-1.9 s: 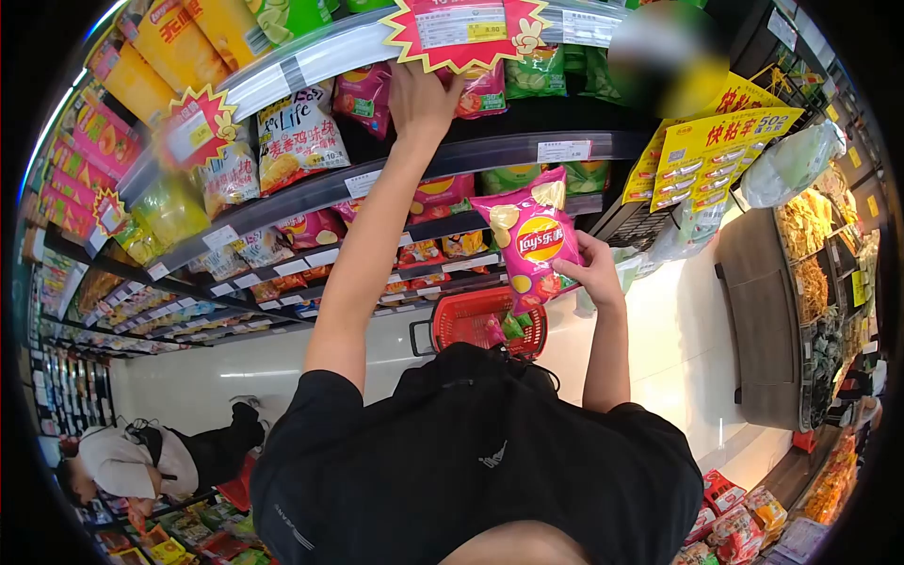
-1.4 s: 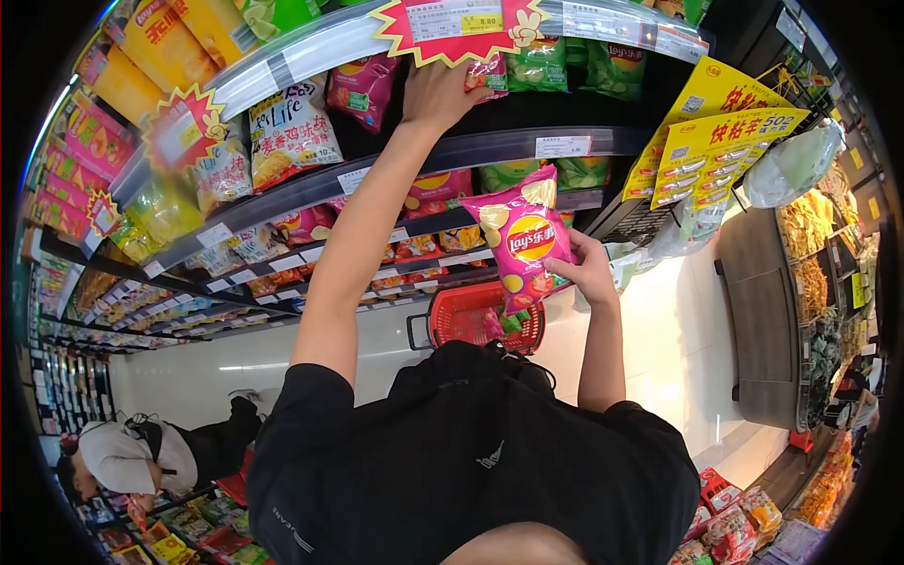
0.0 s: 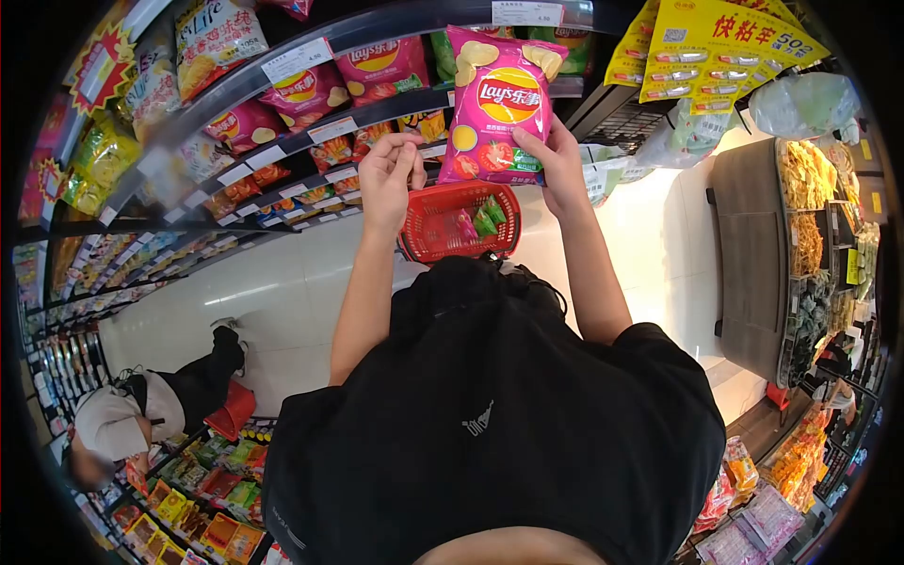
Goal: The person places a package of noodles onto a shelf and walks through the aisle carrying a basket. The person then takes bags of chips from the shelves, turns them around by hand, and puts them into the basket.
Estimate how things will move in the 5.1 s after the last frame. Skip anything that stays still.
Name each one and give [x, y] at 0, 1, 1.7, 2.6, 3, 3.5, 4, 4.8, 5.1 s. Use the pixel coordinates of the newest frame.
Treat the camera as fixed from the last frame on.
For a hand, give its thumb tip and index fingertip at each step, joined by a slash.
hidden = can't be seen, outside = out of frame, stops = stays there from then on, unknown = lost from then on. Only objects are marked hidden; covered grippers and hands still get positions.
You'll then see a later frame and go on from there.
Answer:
pink Lay's chip bag: [500, 109] [505, 154] [522, 167] [524, 173] [501, 183] [469, 222] [456, 234] [460, 228] [454, 221]
left hand: [411, 143]/[420, 141] [484, 187]/[474, 166] [498, 202]/[486, 174] [494, 204]/[482, 184] [477, 217]/[467, 195] [449, 235]/[449, 227] [449, 238]/[449, 253] [448, 249]/[447, 250] [449, 249]/[449, 251]
right hand: [516, 132]/[521, 111] [524, 163]/[522, 141] [567, 142]/[547, 136] [572, 129]/[555, 133] [561, 135]/[549, 134] [494, 216]/[492, 204] [472, 231]/[474, 227] [468, 234]/[472, 223] [467, 225]/[471, 217]

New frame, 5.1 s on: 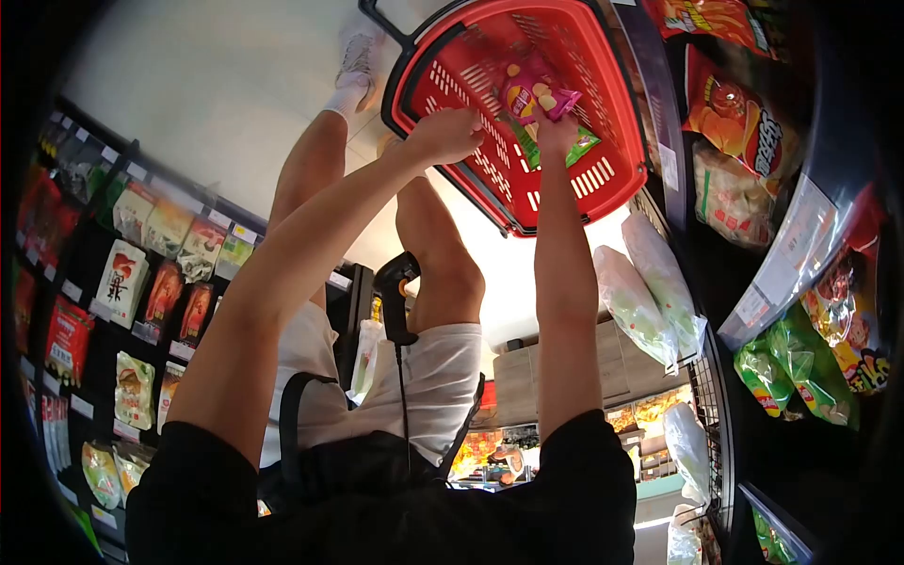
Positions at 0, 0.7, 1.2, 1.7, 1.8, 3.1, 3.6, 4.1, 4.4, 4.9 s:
pink Lay's chip bag: [534, 93] [515, 114] [531, 124] [531, 124] [531, 124] [531, 124] [531, 124] hidden hidden hidden
left hand: [478, 136]/[471, 129] [482, 144]/[473, 135] [471, 167]/[463, 148] unknown
right hand: [531, 109]/[549, 107] [513, 126]/[531, 142] [518, 149]/[539, 163] [635, 543]/[676, 487] outside unknown

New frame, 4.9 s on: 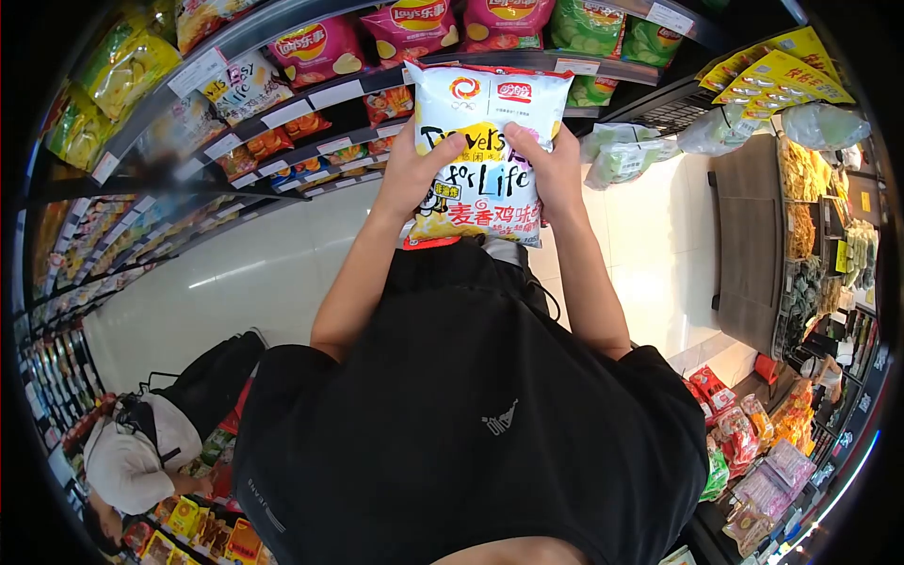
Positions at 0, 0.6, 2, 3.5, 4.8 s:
white Powers for Life snack bag: [480, 155] [475, 146] [492, 141] [485, 173] [486, 162]
left hand: [462, 138]/[455, 115] [456, 131]/[448, 109] [479, 175]/[428, 85] [413, 104]/[429, 113] [423, 94]/[444, 106]
right hand: [508, 131]/[513, 118] [503, 123]/[515, 105] [540, 114]/[533, 94] [505, 135]/[505, 121] [567, 97]/[552, 100]

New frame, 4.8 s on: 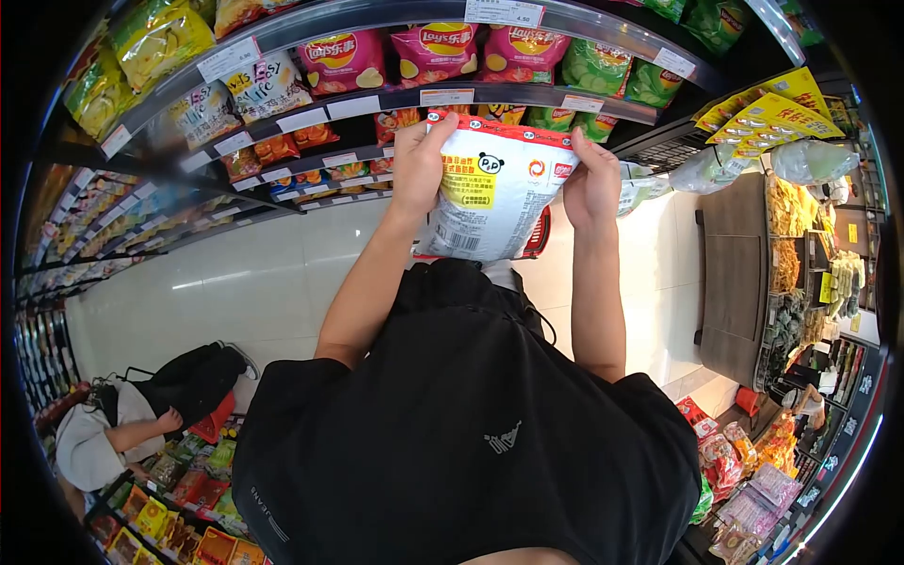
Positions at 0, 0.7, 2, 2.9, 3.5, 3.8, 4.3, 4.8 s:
white Powers for Life snack bag: [493, 188] [494, 203] [500, 202] [498, 205] [498, 208] [497, 210] [493, 207] [481, 193]
right hand: [579, 132]/[565, 134] [567, 124]/[555, 128] [563, 121]/[551, 119] [563, 124]/[552, 126] [562, 127]/[551, 130] [561, 129]/[549, 131] [557, 128]/[546, 129] [553, 132]/[545, 129]

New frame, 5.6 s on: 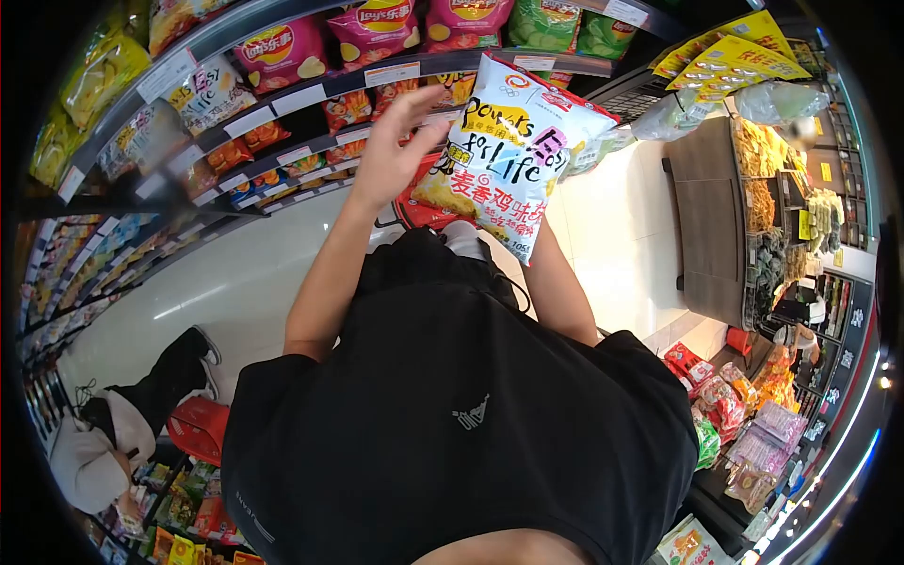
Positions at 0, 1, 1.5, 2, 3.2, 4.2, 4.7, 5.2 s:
white Powers for Life snack bag: [511, 155] [501, 141] [472, 131] [477, 132] [457, 193] [440, 194] stops
left hand: [445, 121]/[441, 89] [474, 182]/[446, 120] [456, 171]/[430, 126] [464, 173]/[438, 131] [443, 235]/[427, 182] [427, 262]/[420, 261] [425, 239]/[417, 239] [349, 173]/[337, 165]
right hand: [551, 134]/[502, 114] [570, 131]/[522, 107] [500, 111]/[506, 93] [505, 110]/[510, 95] [503, 184]/[489, 128] [440, 199]/[448, 185] [454, 205]/[461, 195] [386, 168]/[380, 152]

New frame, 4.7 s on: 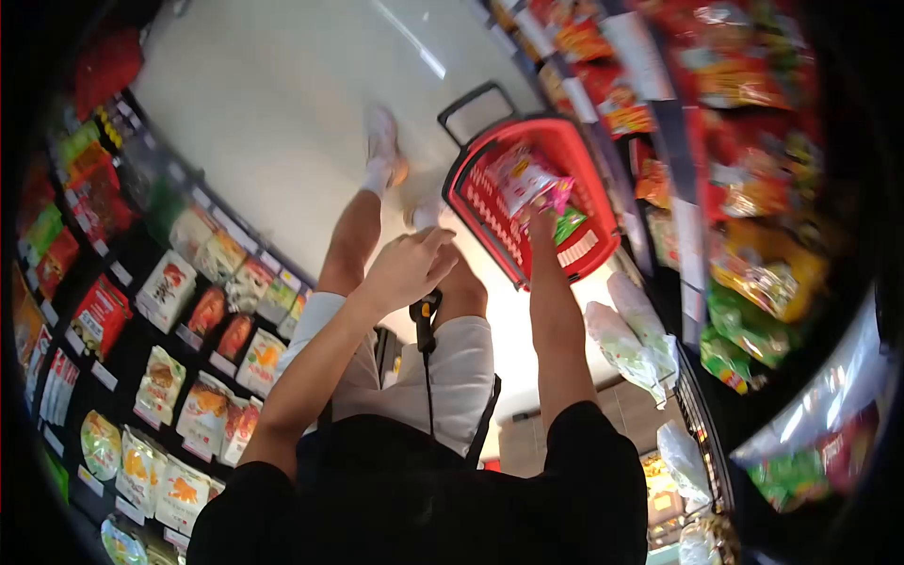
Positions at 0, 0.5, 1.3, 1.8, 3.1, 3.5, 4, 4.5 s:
left hand: [452, 260]/[448, 240] outside/[799, 529] unknown
right hand: [522, 204]/[539, 205] [659, 427]/[716, 344] unknown

